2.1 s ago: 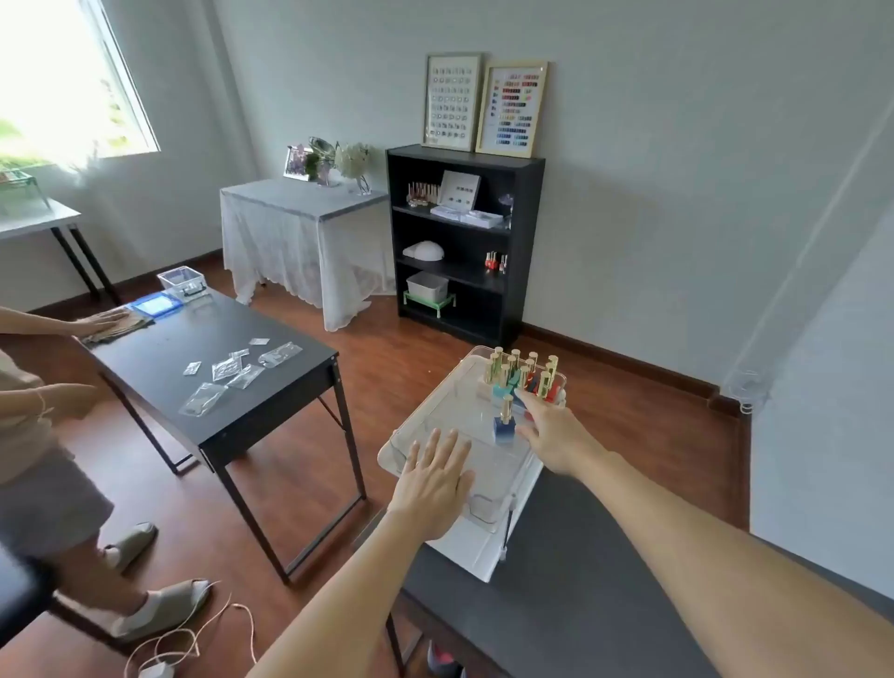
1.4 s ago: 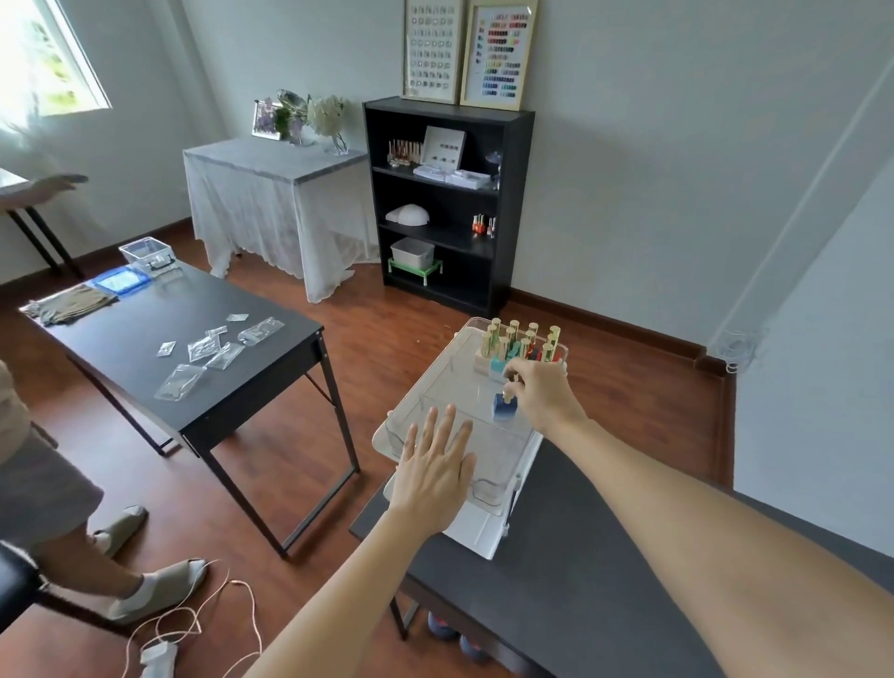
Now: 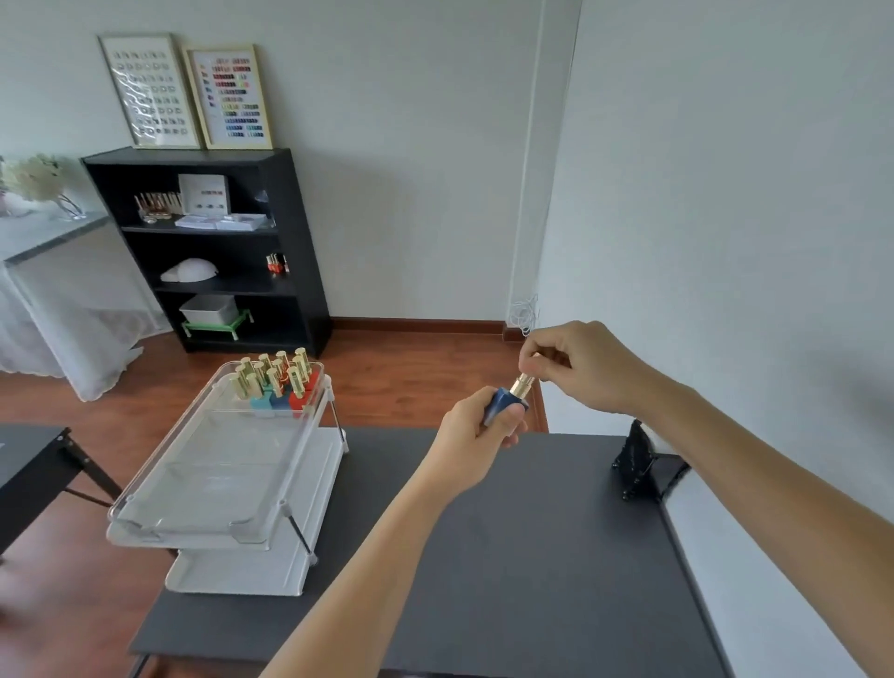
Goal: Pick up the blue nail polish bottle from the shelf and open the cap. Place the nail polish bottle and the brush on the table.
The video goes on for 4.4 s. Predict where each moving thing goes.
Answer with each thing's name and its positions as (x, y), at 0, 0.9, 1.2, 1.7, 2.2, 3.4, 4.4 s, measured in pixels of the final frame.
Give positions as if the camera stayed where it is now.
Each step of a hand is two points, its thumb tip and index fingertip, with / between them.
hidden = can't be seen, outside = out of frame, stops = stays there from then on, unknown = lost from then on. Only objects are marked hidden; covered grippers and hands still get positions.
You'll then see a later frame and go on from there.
blue nail polish bottle: (504, 405) (473, 395) (476, 391) (473, 393) (468, 391) (466, 402) (426, 507)
gold nail polish cap with brush: (524, 383) (504, 373) (513, 364) (517, 367) (528, 361) (533, 372) (513, 504)
left hand: (515, 404)/(520, 412) (489, 398)/(491, 404) (490, 394)/(490, 399) (489, 396)/(490, 397) (481, 394)/(483, 397) (480, 402)/(481, 405) (436, 514)/(431, 501)
right hand: (522, 364)/(527, 379) (490, 368)/(505, 378) (486, 368)/(498, 372) (494, 373)/(503, 373) (514, 356)/(518, 368) (533, 359)/(533, 379) (505, 513)/(508, 513)

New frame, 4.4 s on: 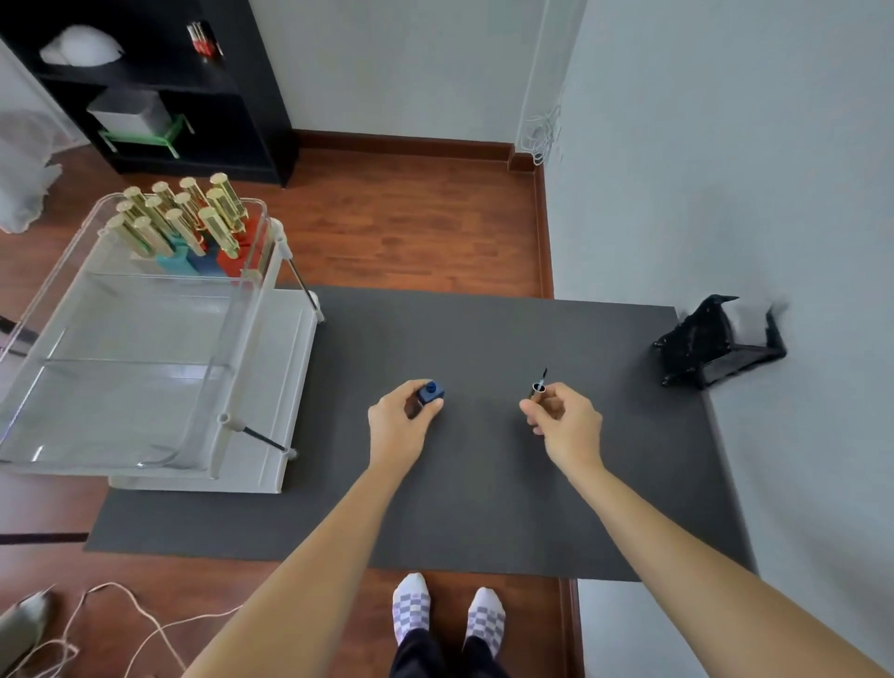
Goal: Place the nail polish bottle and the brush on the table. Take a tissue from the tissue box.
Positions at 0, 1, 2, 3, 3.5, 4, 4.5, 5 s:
white tissue: (747, 322) (747, 322) (744, 316) (753, 320) (760, 319) (771, 314) (799, 332) (591, 358)
left hand: (440, 404)/(434, 389) (448, 400)/(416, 364) (713, 338)/(696, 294) (762, 296)/(741, 316) (767, 319)/(750, 327) (723, 290)/(712, 302) (787, 262)/(779, 277) (571, 360)/(605, 335)
right hand: (526, 405)/(530, 407) (543, 426)/(542, 389) (787, 322)/(770, 300) (790, 347)/(782, 354) (790, 344)/(776, 356) (831, 335)/(820, 338) (852, 347)/(863, 340) (595, 366)/(601, 342)

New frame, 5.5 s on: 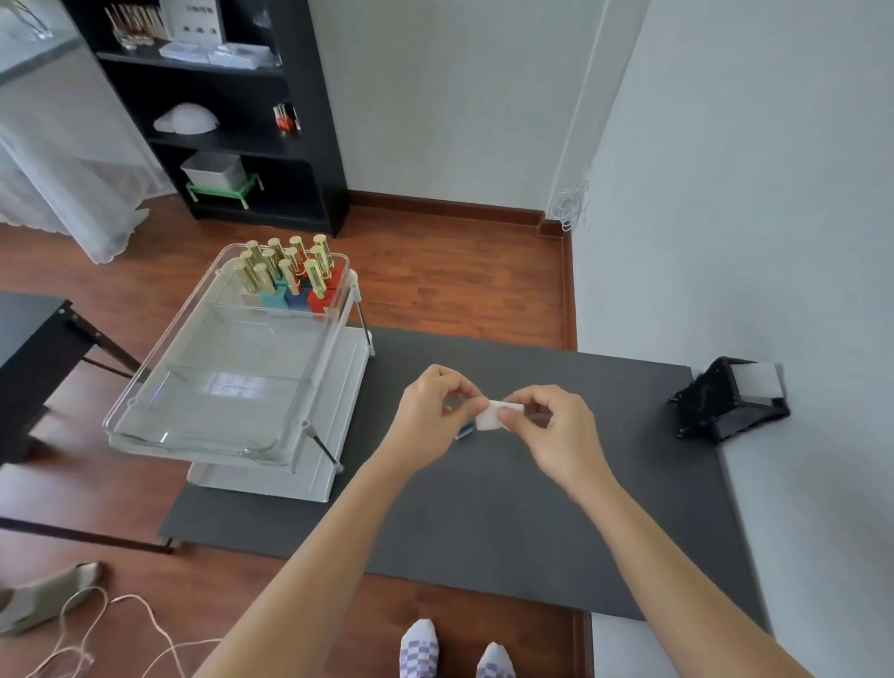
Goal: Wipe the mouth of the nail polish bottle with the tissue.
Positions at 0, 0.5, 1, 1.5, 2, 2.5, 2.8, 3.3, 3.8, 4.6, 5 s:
blue nail polish bottle: (465, 429) (460, 426) (457, 419) (510, 392) (545, 378) (566, 361) (562, 354) (564, 353) (584, 348) (603, 361) (583, 349)
white tissue: (496, 415) (494, 416) (506, 409) (542, 368) (571, 355) (590, 338) (588, 330) (600, 331) (626, 324) (651, 341) (622, 325)
left hand: (480, 400)/(481, 406) (465, 443)/(453, 415) (469, 426)/(461, 423) (524, 401)/(519, 402) (564, 387)/(534, 412) (580, 369)/(568, 392) (576, 360)/(548, 383) (587, 357)/(558, 377) (607, 355)/(580, 381) (631, 372)/(613, 389) (605, 355)/(579, 381)
right hand: (503, 412)/(502, 411) (509, 423)/(497, 419) (521, 412)/(510, 398) (551, 371)/(531, 360) (563, 354)/(560, 343) (592, 334)/(576, 326) (582, 326)/(583, 320) (597, 326)/(597, 342) (621, 315)/(612, 315) (639, 336)/(614, 314) (607, 315)/(606, 313)

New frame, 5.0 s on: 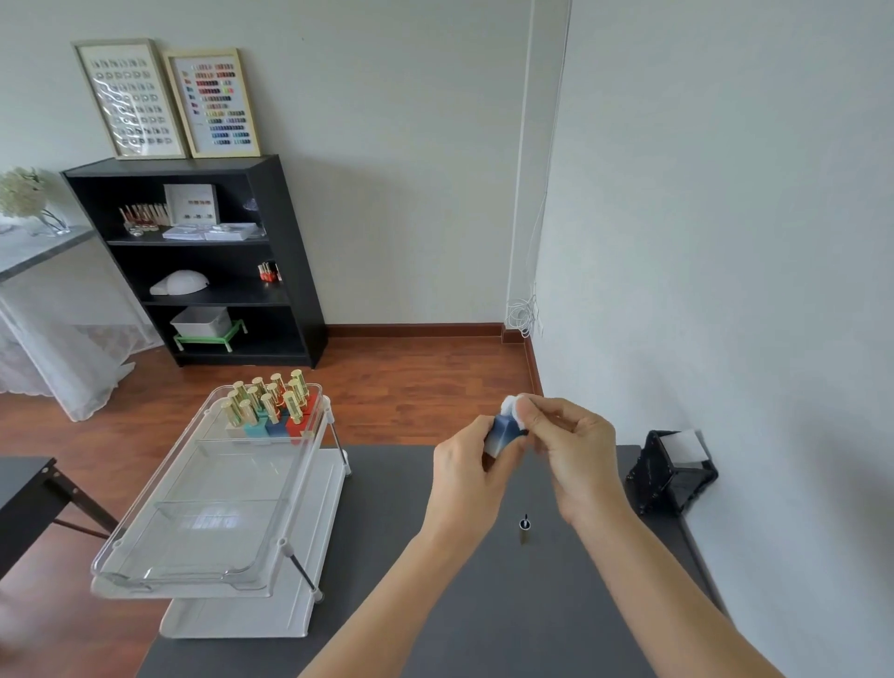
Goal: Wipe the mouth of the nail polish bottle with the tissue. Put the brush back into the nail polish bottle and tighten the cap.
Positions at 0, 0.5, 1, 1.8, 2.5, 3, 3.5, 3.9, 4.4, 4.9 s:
blue nail polish bottle: (501, 433) (512, 436) (501, 427) (513, 419) (500, 479) (482, 535) (477, 534) (471, 538) (470, 482) (482, 413)
gold nail polish cap with brush: (524, 531) (524, 531) (524, 531) (524, 531) (524, 531) (524, 531) (524, 531) (531, 525) (546, 473) (570, 377)
white tissue: (513, 410) (515, 412) (509, 400) (525, 395) (574, 481) (542, 577) stops
left hand: (521, 436)/(503, 460) (525, 442)/(522, 457) (524, 427)/(507, 452) (533, 421)/(525, 441) (513, 488)/(513, 481) (492, 543)/(491, 532) (490, 542)/(486, 529) (479, 545)/(476, 531) (482, 490)/(478, 479) (500, 420)/(498, 406)
right hand: (514, 404)/(513, 403) (523, 407)/(506, 404) (510, 396)/(510, 388) (527, 388)/(523, 389) (579, 477)/(571, 475) (548, 575)/(549, 578) (558, 536)/(556, 521) (524, 543)/(522, 530) (537, 479)/(546, 482) (576, 375)/(558, 373)

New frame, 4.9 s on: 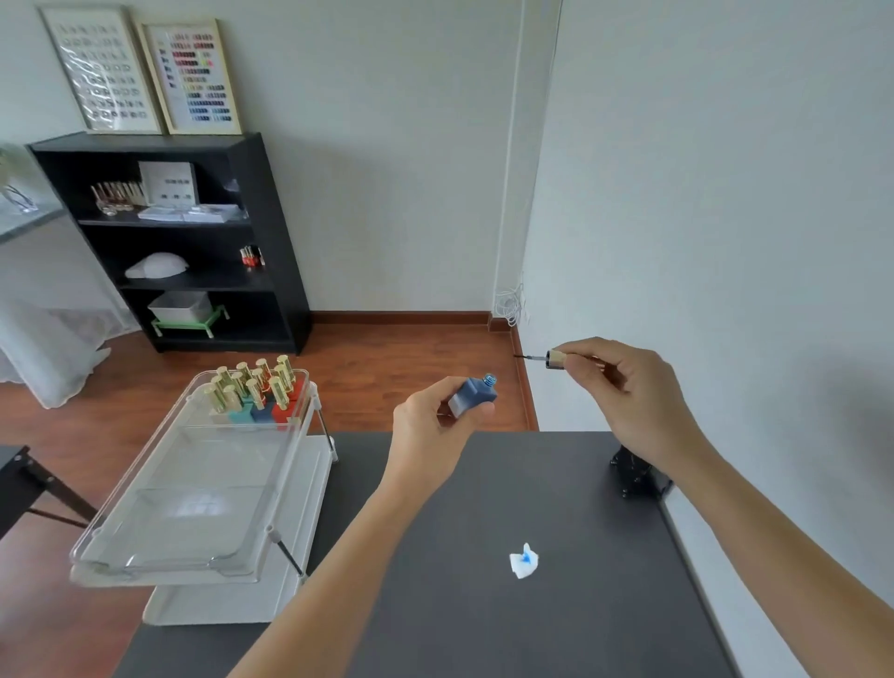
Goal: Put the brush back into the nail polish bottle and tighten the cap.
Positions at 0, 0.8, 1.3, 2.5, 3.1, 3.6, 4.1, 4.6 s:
blue nail polish bottle: (472, 397) (477, 390) (482, 395) (486, 402) (487, 405) (489, 404) (487, 399) (484, 407)
gold nail polish cap with brush: (562, 361) (540, 352) (524, 365) (525, 381) (524, 387) (526, 381) (527, 379) (522, 386)
left hand: (490, 404)/(488, 391) (495, 397)/(495, 381) (499, 403)/(501, 386) (506, 411)/(510, 394) (507, 413)/(508, 396) (510, 413)/(509, 403) (498, 411)/(503, 402) (496, 417)/(493, 406)
right hand: (566, 360)/(549, 357) (549, 353)/(529, 345) (535, 368)/(511, 356) (526, 357)/(555, 389) (539, 373)/(535, 381) (528, 381)/(520, 378) (522, 370)/(526, 380) (518, 384)/(517, 387)

